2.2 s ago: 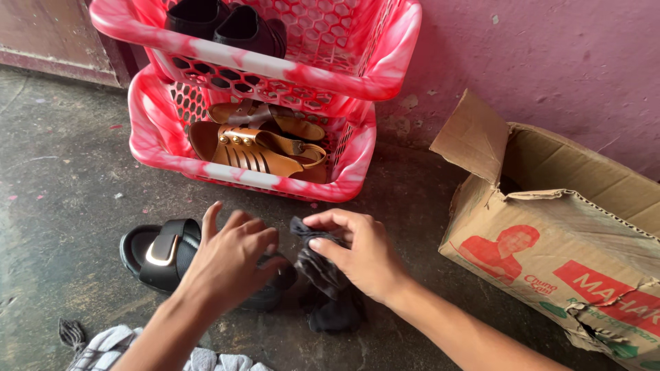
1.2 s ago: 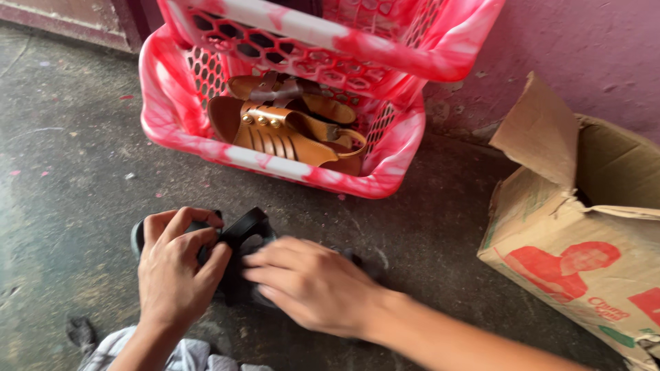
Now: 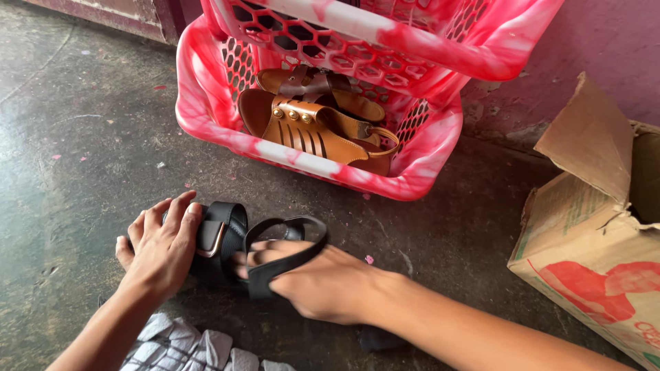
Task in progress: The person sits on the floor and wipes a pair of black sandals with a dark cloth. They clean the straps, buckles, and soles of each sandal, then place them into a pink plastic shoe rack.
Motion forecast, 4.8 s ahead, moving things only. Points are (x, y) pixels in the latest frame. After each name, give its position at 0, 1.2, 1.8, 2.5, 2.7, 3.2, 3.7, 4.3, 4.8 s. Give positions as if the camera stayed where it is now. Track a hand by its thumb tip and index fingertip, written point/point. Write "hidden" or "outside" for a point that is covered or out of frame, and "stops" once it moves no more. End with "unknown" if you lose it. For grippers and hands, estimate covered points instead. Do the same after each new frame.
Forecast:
black sandal with gold buckle: (239, 253) (269, 273) (233, 257) (229, 265) (236, 258) (235, 260) (239, 263) (282, 263) (282, 277)
dark cloth: (373, 335) (389, 269) (339, 274) (328, 262) (312, 245) (267, 291) (288, 302) (271, 273) (228, 240)
left hand: (193, 211)/(193, 194) (279, 271)/(259, 244) (188, 245)/(181, 203) (172, 233)/(190, 208) (175, 230)/(193, 206) (171, 246)/(186, 213) (166, 245)/(180, 212) (180, 248)/(175, 210) (187, 250)/(192, 211)
right hand: (283, 287)/(251, 275) (366, 193)/(357, 162) (234, 245)/(232, 250) (241, 265)/(242, 265) (260, 292)/(237, 255) (237, 271)/(197, 244) (315, 286)/(253, 296) (192, 264)/(198, 235) (219, 244)/(218, 222)

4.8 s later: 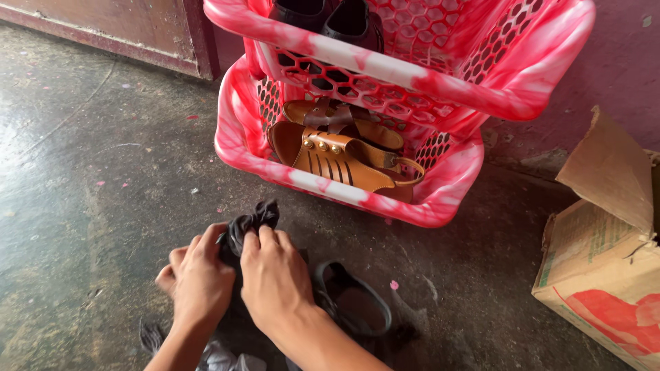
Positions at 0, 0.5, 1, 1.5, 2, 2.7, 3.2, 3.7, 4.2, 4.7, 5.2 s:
black sandal with gold buckle: (309, 294) (293, 293) (289, 287) (289, 268) (310, 268) (324, 284) (346, 301) (352, 281) (336, 284) (399, 309) hidden
dark cloth: (263, 258) (317, 340) (313, 330) (433, 304) (413, 306) (413, 317) (485, 266) (377, 260) (373, 264) (462, 301) hidden
left hand: (220, 266)/(225, 228) (218, 254)/(234, 228) (219, 241)/(227, 219) (217, 274)/(211, 237) (269, 317)/(232, 249) (314, 271)/(281, 281) (267, 280)/(285, 247) (291, 274)/(289, 266) (284, 273)/(265, 228) (358, 230)/(362, 204) unknown
right hand: (255, 262)/(253, 240) (236, 354)/(234, 329) (232, 350)/(236, 341) (446, 328)/(436, 308) (422, 272)/(410, 250) (390, 335)/(370, 315) (529, 222)/(515, 207) (296, 261)/(286, 238) (368, 245)/(363, 244) (491, 366)/(441, 238) unknown

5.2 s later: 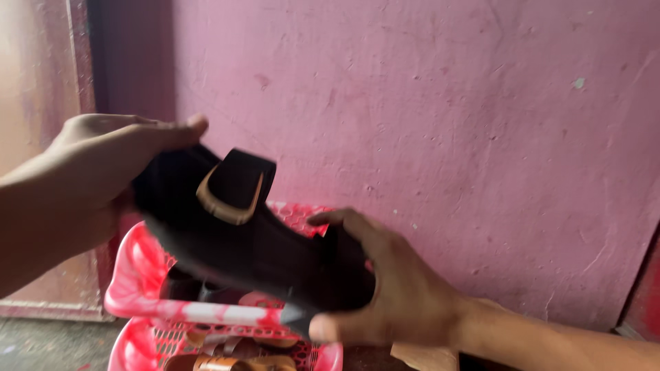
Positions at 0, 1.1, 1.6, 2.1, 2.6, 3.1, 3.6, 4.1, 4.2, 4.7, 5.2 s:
black sandal with gold buckle: (253, 242) (280, 263) (281, 267) (277, 264) (276, 260) (301, 244) stops
black sandal with gold buckle: hidden hidden hidden hidden hidden hidden outside (475, 361) (474, 362) (478, 356) (496, 323)
left hand: (192, 126)/(187, 151) (273, 235)/(282, 252) (273, 264)/(265, 271) (246, 290)/(250, 251) (250, 277)/(246, 246) (356, 286)/(366, 243) (482, 355)/(485, 322) outside/(469, 342) outside/(467, 337) outside/(467, 330) (489, 343)/(467, 284)
right hand: (320, 331)/(309, 225) (258, 276)/(293, 247) (259, 289)/(288, 262) (254, 303)/(285, 254) (254, 299)/(274, 266) (361, 304)/(354, 250) (492, 342)/(481, 330) outside/(478, 350) outside/(479, 350) outside/(486, 344) outside/(519, 333)

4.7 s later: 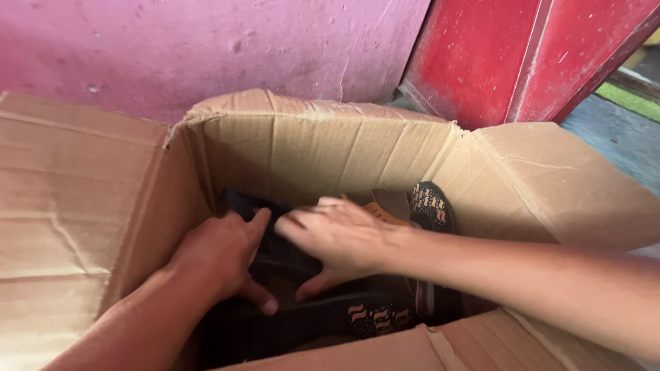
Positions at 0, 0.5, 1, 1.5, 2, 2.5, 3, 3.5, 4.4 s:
black sandal with gold buckle: (273, 253) (247, 213) hidden hidden hidden outside outside outside outside
left hand: (268, 319)/(263, 212) (236, 268)/(165, 147) unknown
right hand: (300, 299)/(283, 228) (304, 278)/(314, 199) unknown

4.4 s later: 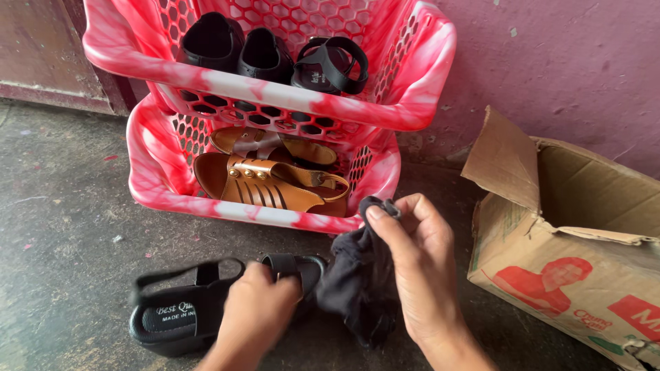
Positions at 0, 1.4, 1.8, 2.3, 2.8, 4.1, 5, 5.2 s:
dark cloth: (361, 276) (344, 283) (338, 277) (281, 293) (295, 296) (331, 275) (311, 284) (335, 306)
black sandal with gold buckle: (227, 304) (229, 297) (230, 298) (228, 317) (232, 296) (238, 282) (245, 270) (250, 269)
left hand: (292, 285)/(274, 285) (240, 242)/(277, 261) (277, 268)/(281, 259) (290, 306)/(289, 271) (281, 299)/(286, 269) (297, 323)/(304, 247) (307, 248)/(292, 236) (293, 246)/(295, 238)
right hand: (375, 212)/(384, 219) (287, 292)/(276, 276) (275, 264)/(276, 242) (292, 252)/(282, 245) (303, 242)/(293, 234) (381, 220)/(372, 217) (325, 239)/(326, 226) (299, 266)/(302, 244)

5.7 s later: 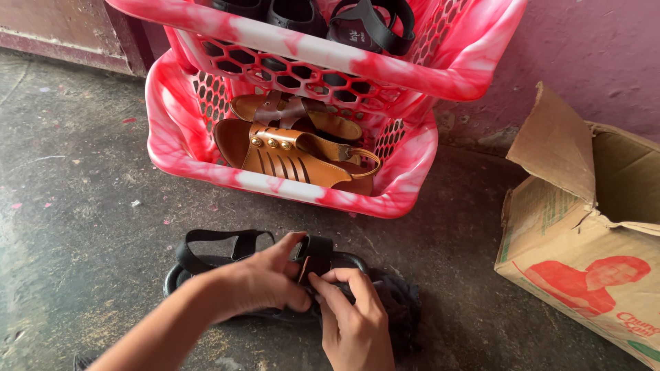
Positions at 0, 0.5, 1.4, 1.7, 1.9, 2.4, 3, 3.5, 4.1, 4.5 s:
dark cloth: (387, 304) (342, 280) (384, 310) (379, 303) (376, 301) (385, 310) (364, 309) (323, 333) (362, 308) (381, 307)
black sandal with gold buckle: (270, 273) (253, 274) (249, 295) (242, 285) (238, 288) (245, 298) (289, 249) (253, 272) (277, 279) (283, 282)
left hand: (309, 292)/(304, 234) (294, 238)/(287, 226) (271, 224)/(257, 221) (241, 217)/(253, 219) (236, 206)/(259, 217) (291, 222)/(269, 202) (311, 300)/(309, 297) (272, 261)/(263, 296) (261, 252)/(261, 261) (267, 262)/(262, 254)
right hand: (324, 294)/(315, 272) (334, 247)/(330, 231) (287, 272)/(292, 239) (272, 234)/(268, 216) (258, 268)/(247, 253) (293, 288)/(286, 275) (379, 264)/(380, 254) (321, 294)/(319, 278) (290, 311)/(287, 276) (287, 253)/(275, 241)

